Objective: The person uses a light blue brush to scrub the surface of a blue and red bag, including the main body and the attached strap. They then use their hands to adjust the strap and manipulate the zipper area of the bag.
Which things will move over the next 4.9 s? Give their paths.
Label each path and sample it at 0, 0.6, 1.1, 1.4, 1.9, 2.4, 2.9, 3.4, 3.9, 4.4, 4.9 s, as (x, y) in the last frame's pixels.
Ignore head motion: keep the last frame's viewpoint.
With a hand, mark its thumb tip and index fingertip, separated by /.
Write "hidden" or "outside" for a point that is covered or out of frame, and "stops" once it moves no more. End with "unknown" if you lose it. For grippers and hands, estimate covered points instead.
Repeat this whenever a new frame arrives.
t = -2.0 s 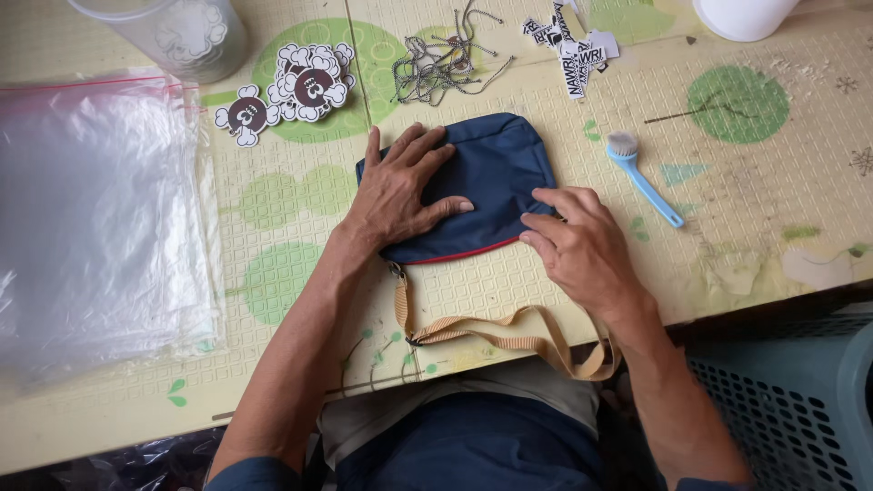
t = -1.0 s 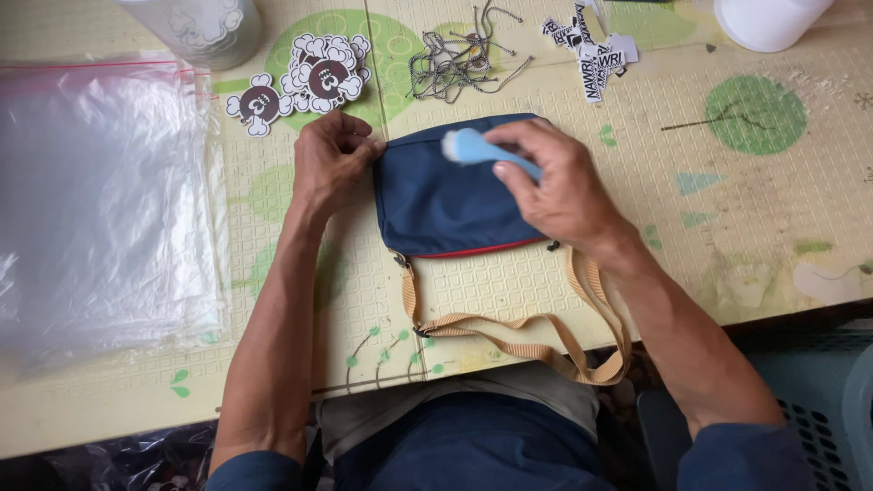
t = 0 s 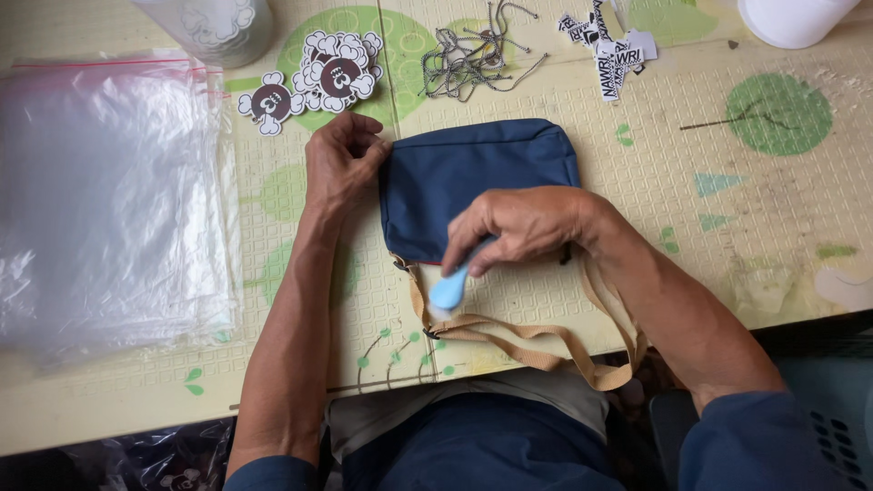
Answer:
light blue brush: (457, 280) (470, 153) (512, 132) (508, 190) (531, 141) (567, 174) (555, 223) (560, 249) (555, 156) (585, 180) (563, 289)
left hand: (384, 146)/(379, 129) (403, 155)/(414, 134) (422, 165)/(429, 147) (445, 196)/(428, 147) (446, 198)/(429, 147) (448, 195)/(433, 149) (447, 196)/(433, 146) stops
right hand: (470, 280)/(444, 277) (484, 165)/(466, 151) (522, 140)/(507, 128) (529, 192)/(505, 186) (544, 150)/(530, 141) (584, 178)/(565, 170) (575, 215)/(545, 221) (580, 243)/(543, 247) (578, 163)/(555, 151) (607, 185)/(586, 186) (575, 287)/(550, 295)

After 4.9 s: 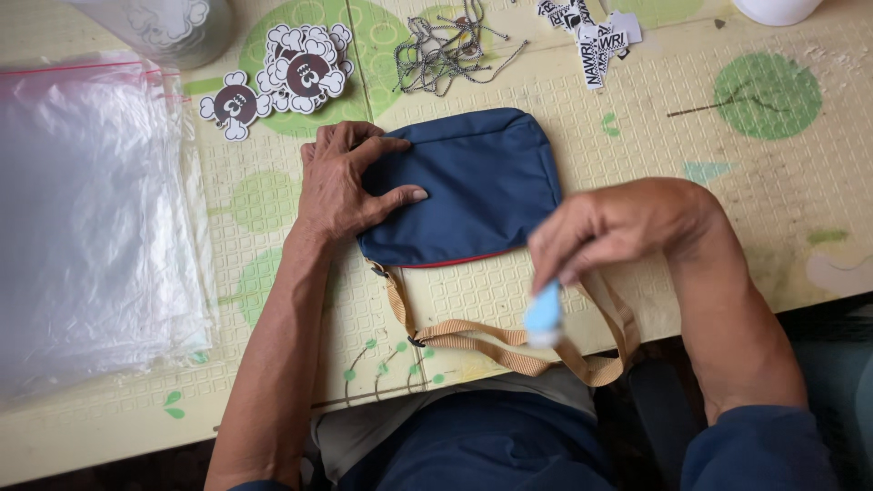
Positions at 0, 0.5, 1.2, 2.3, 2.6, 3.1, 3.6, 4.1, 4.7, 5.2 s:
light blue brush: (548, 300) (433, 263) (442, 195) (564, 186) (512, 203) (384, 236) (419, 248) (508, 245) (552, 197) (585, 280)
left hand: (425, 195)/(405, 145) (402, 164)/(408, 145) (345, 128)/(352, 101) (419, 177)/(395, 125) (370, 134)/(385, 115) (330, 125)/(385, 151) (360, 130)/(386, 152) (415, 183)/(378, 152) (418, 183)/(386, 150) (419, 183)/(389, 150)
right hand: (561, 293)/(536, 304) (447, 265)/(424, 260) (464, 207)/(438, 184) (586, 190)/(565, 186) (537, 208)/(506, 191) (403, 232)/(382, 233) (435, 245)/(411, 243) (530, 247)/(512, 248) (576, 202)/(554, 191) (612, 271)/(568, 264)

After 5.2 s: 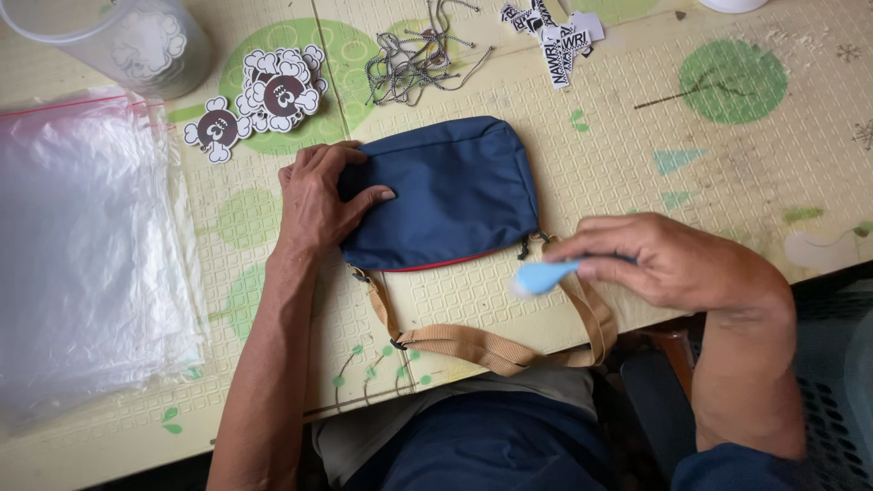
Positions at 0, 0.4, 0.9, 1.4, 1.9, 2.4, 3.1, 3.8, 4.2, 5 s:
light blue brush: (554, 273) (557, 168) (579, 157) (571, 165) (569, 169) (587, 162) (477, 183) (498, 166) (501, 164) (351, 157)
blue and red bag with tan strap: (439, 195) (434, 190) (433, 195) (432, 196) (432, 195) (482, 132) (363, 175) (387, 190) (397, 190) (413, 191)
left hand: (394, 191)/(363, 161) (491, 217)/(464, 203) (538, 219)/(524, 208) (525, 202)/(510, 192) (529, 197)/(513, 193) (486, 166)/(476, 164) (255, 204)/(252, 189) (326, 228)/(308, 197) (323, 228)/(297, 195) (378, 259)/(324, 206)
right hand: (579, 262)/(536, 258) (570, 178)/(559, 160) (586, 167)/(582, 147) (578, 174)/(575, 151) (575, 180)/(572, 155) (579, 174)/(570, 188) (458, 206)/(486, 212) (460, 210)/(492, 198) (469, 210)/(496, 199) (360, 163)/(349, 155)

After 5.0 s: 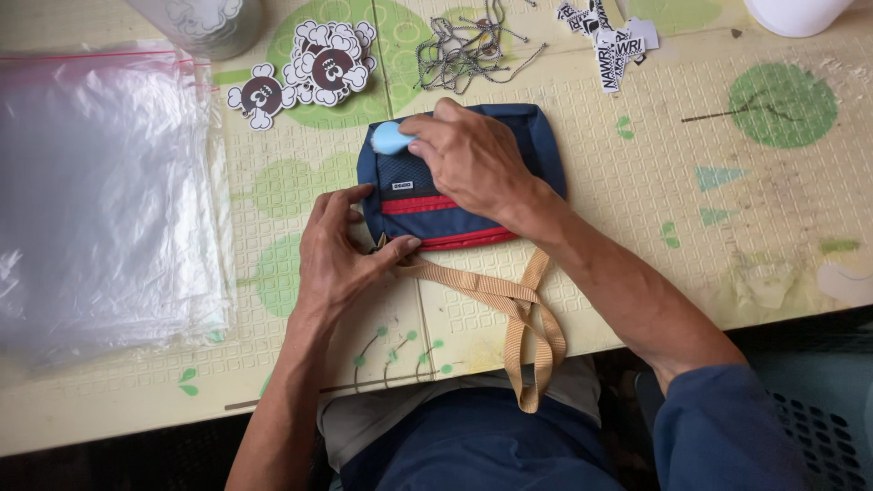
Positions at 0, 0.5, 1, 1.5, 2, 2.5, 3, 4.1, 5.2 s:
light blue brush: (402, 138) (424, 238) (420, 175) (440, 161) (471, 184) (503, 129) (524, 141) (470, 190) (515, 220)
right hand: (411, 144)/(400, 136) (439, 225)/(427, 234) (432, 182)/(418, 176) (453, 154)/(436, 155) (490, 184)/(471, 182) (516, 134)/(502, 128) (534, 148)/(522, 137) (480, 196)/(465, 186) (527, 214)/(518, 224)

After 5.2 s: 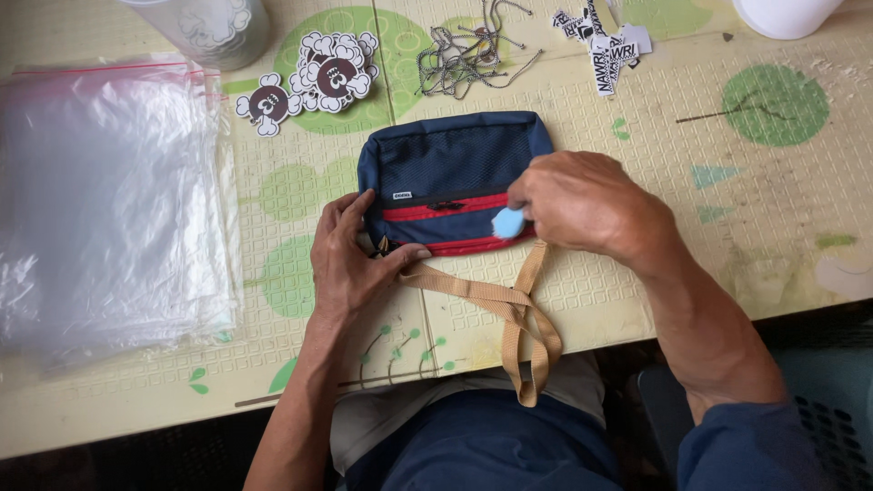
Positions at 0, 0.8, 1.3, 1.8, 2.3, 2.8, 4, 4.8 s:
light blue brush: (514, 218) (595, 175) (548, 159) (543, 93) (451, 126) (370, 199) (473, 134) (474, 135)
left hand: (425, 255)/(368, 191) (428, 251)/(376, 196) (497, 242)/(477, 188) (497, 243)/(478, 188) (498, 247)/(478, 192) (494, 241)/(474, 196) (405, 151)/(373, 121) (428, 169)/(397, 145)
right hand: (526, 211)/(518, 222) (608, 189)/(600, 165) (561, 166)/(549, 148) (551, 108)/(552, 82) (461, 136)/(448, 120) (379, 197)/(361, 197) (484, 145)/(474, 122) (482, 145)/(472, 124)

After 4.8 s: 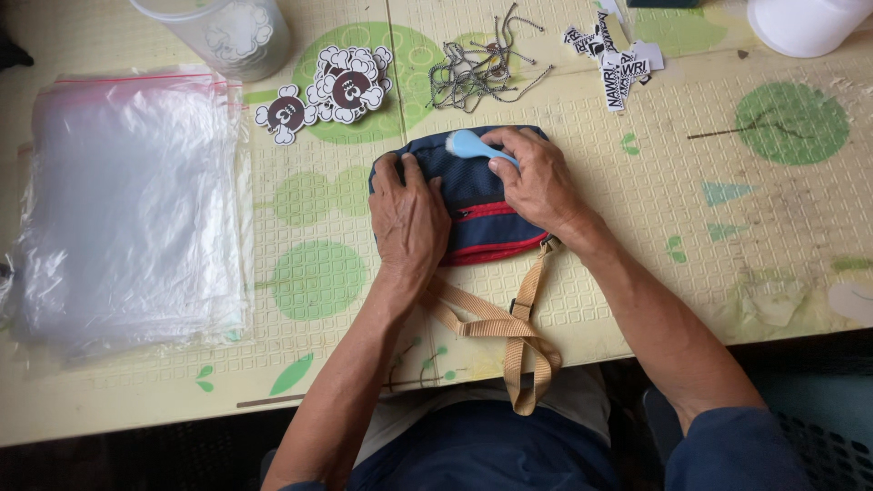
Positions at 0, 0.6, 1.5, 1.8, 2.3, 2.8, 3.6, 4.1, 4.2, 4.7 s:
light blue brush: (483, 149) (389, 164) (580, 159) (561, 137) (549, 98) (555, 225) (629, 214) (571, 138) (567, 135) (607, 281)
left hand: (436, 180)/(407, 156) (441, 193)/(419, 172) (445, 183)/(420, 150) (485, 167)/(472, 130) (508, 156)/(513, 119) (527, 155)/(517, 124) (521, 175)/(518, 132) (531, 186)/(525, 142) stops
right hand: (490, 159)/(481, 138) (403, 160)/(387, 159) (607, 162)/(587, 154) (579, 149)/(567, 132) (572, 117)/(568, 107) (575, 226)/(555, 213) (664, 234)/(635, 209) (586, 151)/(569, 128) (581, 149)/(562, 129) (631, 294)/(603, 270)

